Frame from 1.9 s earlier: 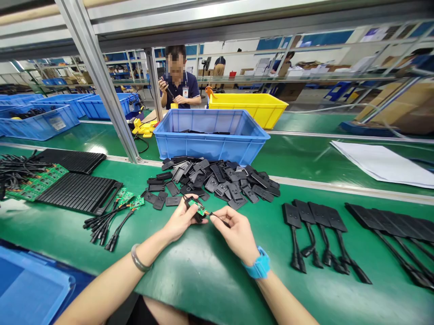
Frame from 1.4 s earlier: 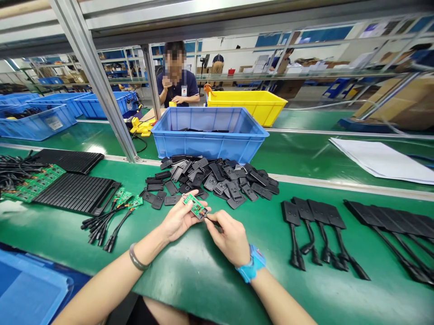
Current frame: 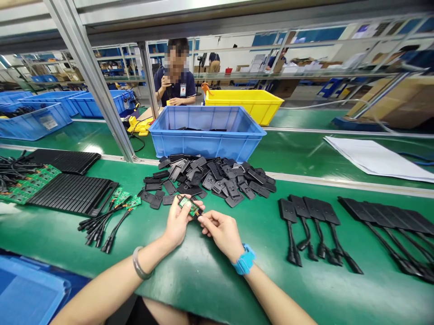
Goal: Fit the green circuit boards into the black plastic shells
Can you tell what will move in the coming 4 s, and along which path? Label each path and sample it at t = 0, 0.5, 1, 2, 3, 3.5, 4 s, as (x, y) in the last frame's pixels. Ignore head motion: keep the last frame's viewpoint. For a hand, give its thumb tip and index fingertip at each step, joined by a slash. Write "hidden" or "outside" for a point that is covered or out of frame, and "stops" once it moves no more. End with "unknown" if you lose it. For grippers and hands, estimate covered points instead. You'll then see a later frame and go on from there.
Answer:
black plastic shell base: (193, 208) (193, 207) (195, 207) (202, 219) (202, 217) hidden hidden
black plastic shell cover: hidden hidden (234, 198) (205, 215) (203, 215) (234, 195) (275, 201)
left hand: (191, 202)/(189, 198) (192, 200)/(190, 198) (203, 215)/(198, 198) (214, 232)/(212, 216) (209, 226)/(206, 203) (212, 233)/(205, 201) (212, 234)/(212, 211)
right hand: (197, 216)/(200, 224) (199, 213)/(203, 221) (239, 193)/(234, 189) (210, 206)/(211, 202) (210, 203)/(208, 213) (233, 202)/(239, 184) (273, 209)/(283, 197)

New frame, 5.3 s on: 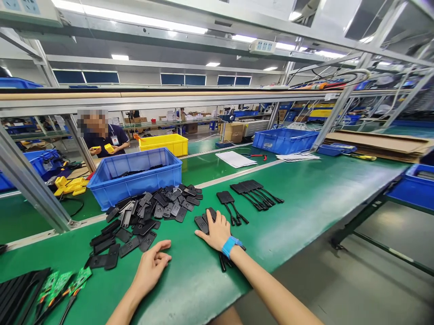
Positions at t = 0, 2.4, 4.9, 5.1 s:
left hand: (168, 255)/(170, 243) (183, 277)/(183, 246) unknown
right hand: (196, 229)/(208, 210) (239, 183)/(245, 182) (216, 200)/(214, 197) (216, 203)/(214, 200)

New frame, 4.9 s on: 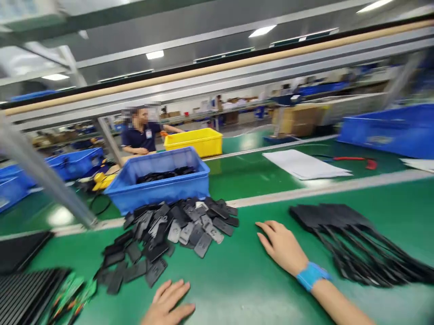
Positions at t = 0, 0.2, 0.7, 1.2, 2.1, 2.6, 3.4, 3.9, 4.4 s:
green circuit board with cables: hidden hidden (51, 309) (146, 273) (150, 278) (154, 275) stops
black plastic shell base: hidden hidden hidden (121, 257) (155, 287) (152, 284) (151, 266) (152, 270) (155, 270)
right hand: (259, 232)/(255, 224) (258, 235)/(255, 228) (157, 294)/(154, 290) (152, 280)/(148, 289) (164, 282)/(155, 271) (164, 283)/(159, 275) (157, 281)/(158, 265) (158, 277)/(161, 276) (160, 281)/(159, 269)

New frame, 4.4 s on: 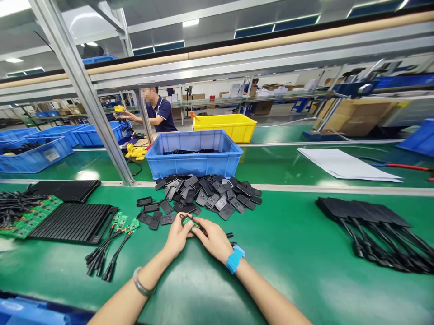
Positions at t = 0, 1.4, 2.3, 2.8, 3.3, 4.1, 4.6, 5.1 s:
black plastic shell base: (191, 220) (191, 225) (188, 221) (187, 220) (186, 219) (191, 222) (192, 222) (196, 229)
black plastic shell cover: hidden hidden hidden hidden hidden (211, 204) (210, 206) (197, 224)
right hand: (194, 228)/(192, 221) (200, 232)/(191, 224) (196, 232)/(200, 238) unknown

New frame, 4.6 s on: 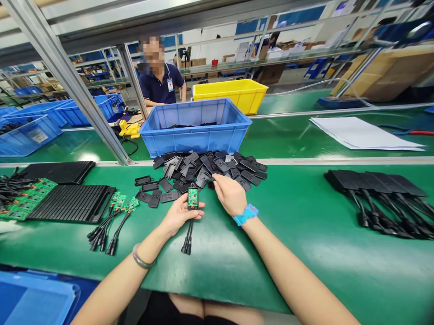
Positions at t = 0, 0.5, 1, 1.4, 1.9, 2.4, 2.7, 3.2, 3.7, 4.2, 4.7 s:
black plastic shell cover: (212, 183) (199, 202) (199, 202) (202, 198) (236, 199) (278, 199) stops
green circuit board with cables: hidden hidden hidden hidden hidden (117, 200) (198, 197) (202, 192) (196, 198) (191, 202) (189, 201)
black plastic shell base: hidden hidden hidden hidden hidden hidden (156, 195) (182, 186) (191, 197) stops
left hand: (202, 212)/(197, 195) (208, 220)/(205, 203) (207, 215)/(205, 201) (211, 226)/(203, 193) (165, 205)/(172, 196) (114, 204)/(117, 202) (154, 194)/(158, 189) (179, 190)/(179, 182) (194, 202)/(193, 187) (192, 196)/(191, 193) (190, 196)/(187, 191)
right hand: (215, 183)/(210, 178) (203, 193)/(204, 194) (203, 192)/(202, 197) (201, 199)/(202, 181) (251, 185)/(252, 180) (203, 207)/(198, 206) (196, 208)/(189, 210) (209, 198)/(202, 190) (206, 202)/(199, 196) (200, 208)/(193, 198) (195, 210)/(202, 220)

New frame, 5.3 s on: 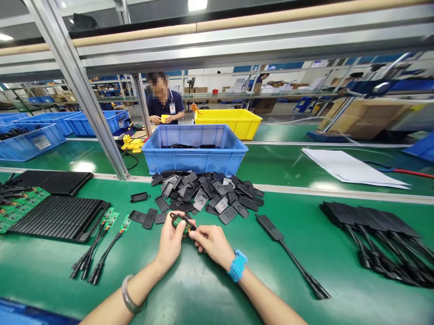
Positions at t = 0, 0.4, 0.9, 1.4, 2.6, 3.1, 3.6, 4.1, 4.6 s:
green circuit board with cables: (184, 226) (179, 217) (192, 221) hidden hidden hidden hidden hidden hidden
black plastic shell base: (184, 222) (179, 219) (191, 224) (194, 235) hidden hidden hidden hidden hidden
black plastic shell cover: (228, 215) (228, 213) (203, 225) (197, 230) (262, 221) (276, 225) stops
green circuit board with cables: (126, 223) (126, 223) (126, 223) (126, 223) (126, 223) (107, 223) (189, 208) (189, 212) (184, 219)
black plastic shell base: (139, 197) (139, 197) (139, 197) (139, 197) (139, 197) (139, 197) (148, 191) (183, 222) (183, 223)
left hand: (186, 219)/(182, 214) (185, 216)/(184, 216) (202, 238)/(196, 221) (207, 245)/(205, 232) (183, 254)/(194, 238) (117, 246)/(123, 235) (148, 196)/(147, 183) (185, 219)/(188, 212) (187, 223)/(184, 207)
right hand: (189, 232)/(194, 245) (220, 214)/(231, 205) (211, 216)/(206, 213) (202, 220)/(203, 218) (264, 228)/(259, 212) (182, 245)/(176, 231) (198, 225)/(190, 216) (204, 224)/(195, 212) (197, 230)/(190, 223)

